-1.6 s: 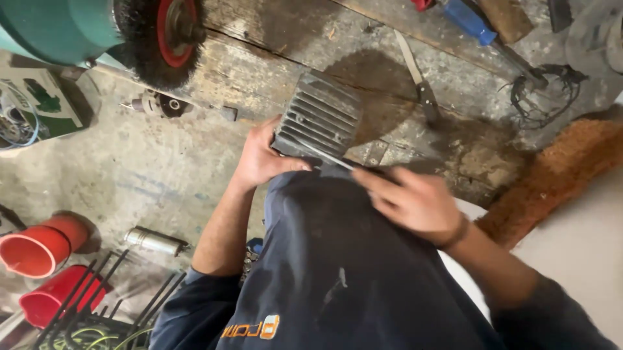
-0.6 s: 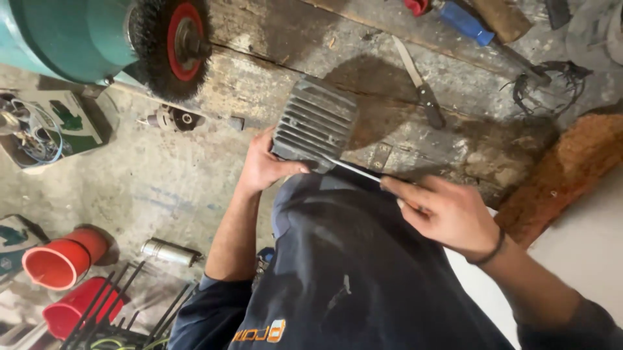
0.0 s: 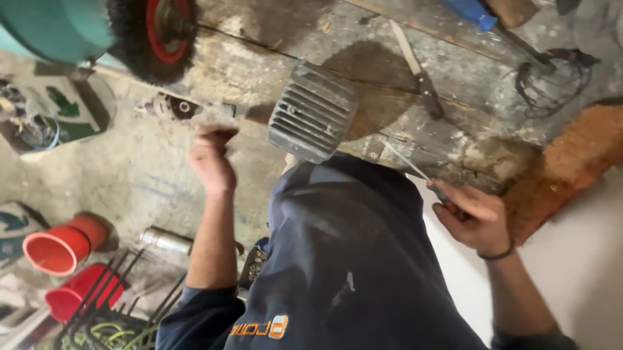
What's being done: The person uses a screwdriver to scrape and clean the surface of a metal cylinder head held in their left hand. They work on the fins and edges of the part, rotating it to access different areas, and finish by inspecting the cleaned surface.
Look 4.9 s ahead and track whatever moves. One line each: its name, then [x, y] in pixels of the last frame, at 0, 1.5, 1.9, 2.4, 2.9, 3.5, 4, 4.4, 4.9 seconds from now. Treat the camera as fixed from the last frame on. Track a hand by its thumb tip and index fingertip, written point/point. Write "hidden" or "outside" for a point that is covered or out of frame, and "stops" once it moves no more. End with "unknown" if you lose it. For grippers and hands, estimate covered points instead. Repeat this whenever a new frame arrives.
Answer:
finned gray metal cylinder head: [312, 112] [352, 70] [364, 71] [361, 70] [369, 68] [381, 66] [355, 69] [347, 64] [346, 76]
screwdriver with black and orange handle: [428, 181] [441, 140] [450, 141] [434, 121] [412, 101] [423, 99] [400, 100] [434, 167] [418, 171]
left hand: [208, 135]/[226, 134] [364, 124]/[314, 55] [363, 127]/[323, 55] [364, 125]/[326, 49] [364, 125]/[331, 45] [370, 128]/[339, 47] [351, 128]/[326, 44] [352, 122]/[293, 64] [342, 127]/[305, 59]
right hand: [434, 207]/[430, 184] [442, 175]/[461, 152] [458, 166]/[474, 147] [451, 150]/[448, 127] [419, 129]/[424, 98] [427, 125]/[441, 101] [411, 126]/[420, 101] [449, 187]/[459, 166] [430, 192]/[438, 169]

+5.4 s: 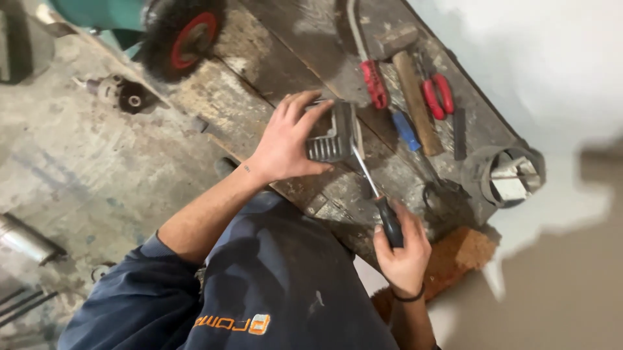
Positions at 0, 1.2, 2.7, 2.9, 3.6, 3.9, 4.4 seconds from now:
finned gray metal cylinder head: [325, 130] [340, 120] [345, 118] stops
screwdriver with black and orange handle: [378, 197] [363, 197] [355, 184] [352, 179] [363, 198] [361, 183] [347, 172]
left hand: [325, 171]/[330, 101] [334, 156]/[352, 96] [338, 150]/[356, 88] [339, 151]/[357, 90] [336, 152]/[355, 93] stops
right hand: [380, 227]/[398, 202] [362, 222]/[372, 201] [357, 206]/[365, 185] [352, 201]/[361, 180] [361, 219]/[373, 199] [363, 204]/[370, 184] [345, 196]/[353, 177]

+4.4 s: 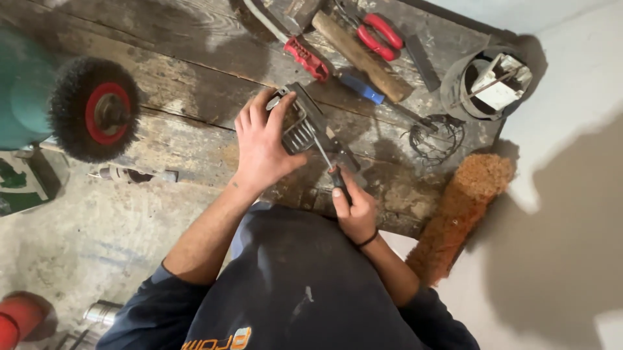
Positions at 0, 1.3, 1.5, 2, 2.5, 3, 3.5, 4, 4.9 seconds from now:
screwdriver with black and orange handle: [331, 167] [338, 161] [348, 177] [340, 167] [349, 171] [331, 160] [336, 166] [340, 167] [343, 156]
right hand: [338, 190]/[339, 169] [347, 185]/[351, 162] [354, 192]/[358, 172] [347, 186]/[353, 161] [355, 191]/[360, 169] [336, 179]/[339, 159] [342, 187]/[347, 163] [348, 188]/[351, 161] [353, 177]/[355, 157]

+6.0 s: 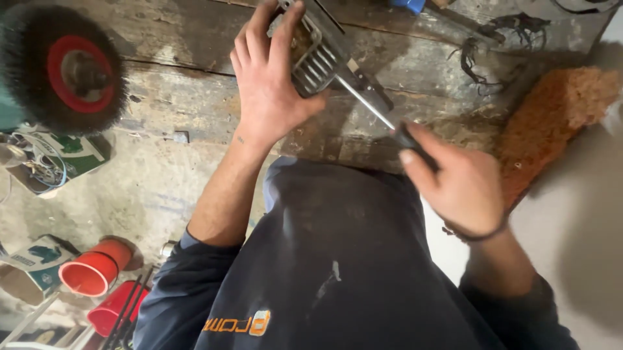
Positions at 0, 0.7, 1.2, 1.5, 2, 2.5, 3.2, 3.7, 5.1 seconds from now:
finned gray metal cylinder head: [310, 49] [304, 51] [298, 56] [293, 57] [302, 58] stops
screwdriver with black and orange handle: [395, 130] [384, 124] [374, 136] [366, 142] [351, 125] [358, 118] [356, 117] [357, 130] [379, 140]
left hand: [317, 88]/[294, 11] [321, 89]/[299, 7] [324, 90]/[301, 14] [330, 86]/[297, 11] [324, 93]/[298, 4] [316, 95]/[304, 4] [315, 95]/[306, 4] [317, 91]/[293, 3] [326, 104]/[309, 10]
right hand: [402, 150]/[408, 117] [391, 149]/[396, 117] [382, 162]/[388, 130] [368, 165]/[377, 134] [360, 147]/[362, 121] [366, 142]/[372, 120] [364, 142]/[369, 118] [362, 148]/[361, 127] [388, 160]/[389, 140]

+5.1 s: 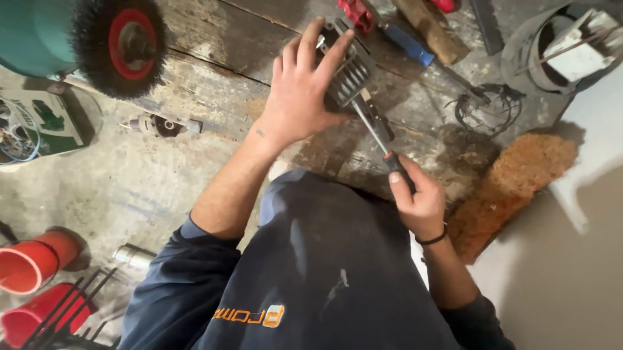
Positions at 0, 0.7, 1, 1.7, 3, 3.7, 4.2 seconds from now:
finned gray metal cylinder head: [342, 66] [386, 76] [386, 76] [376, 109] [369, 97] [368, 92] [362, 90]
screwdriver with black and orange handle: [387, 155] [487, 124] [520, 111] [458, 149] [473, 90] [449, 72] [414, 66]
left hand: [344, 116]/[346, 30] [306, 98]/[284, 42] [280, 100]/[264, 68] [383, 131]/[364, 48] [346, 77]/[360, 82] [332, 72]/[351, 78] [328, 56]/[344, 80]
right hand: [394, 173]/[396, 156] [461, 162]/[469, 130] [485, 160]/[499, 120] [455, 189]/[469, 151] [592, 65]/[559, 51] [560, 35]/[506, 51] [514, 28]/[459, 32]

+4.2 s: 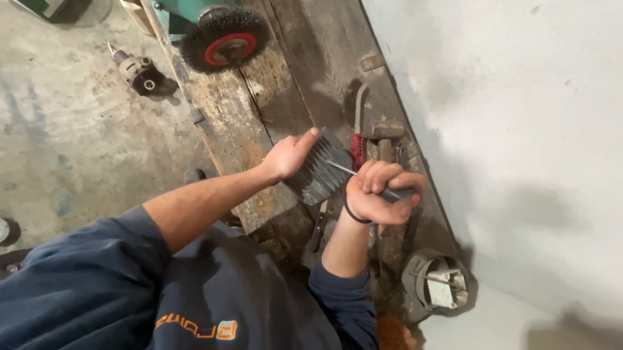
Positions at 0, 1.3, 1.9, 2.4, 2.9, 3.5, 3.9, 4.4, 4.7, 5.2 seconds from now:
finned gray metal cylinder head: [319, 167] [169, 250] [122, 246] [125, 240] [151, 214] [161, 215] [162, 215] [167, 215] [166, 212] [178, 217]
screwdriver with black and orange handle: [366, 178] [208, 269] [179, 289] [191, 269] [223, 260] [226, 265] [226, 262] [241, 262] [237, 261] [207, 249]
left hand: [313, 130]/[303, 154] [173, 228]/[196, 246] [139, 259]/[163, 249] [139, 265]/[160, 248] [150, 269]/[162, 236] [161, 268]/[168, 234] [159, 264]/[167, 234] [161, 261]/[165, 236] [166, 260]/[166, 234] [179, 271]/[175, 242]
right hand: [421, 201]/[398, 181] [242, 324]/[238, 289] outside/[198, 324] [211, 331]/[211, 300] [236, 280]/[231, 246] [229, 274]/[229, 252] [232, 271]/[230, 252] [248, 269]/[240, 281] [244, 265]/[239, 274] [214, 255]/[215, 253]

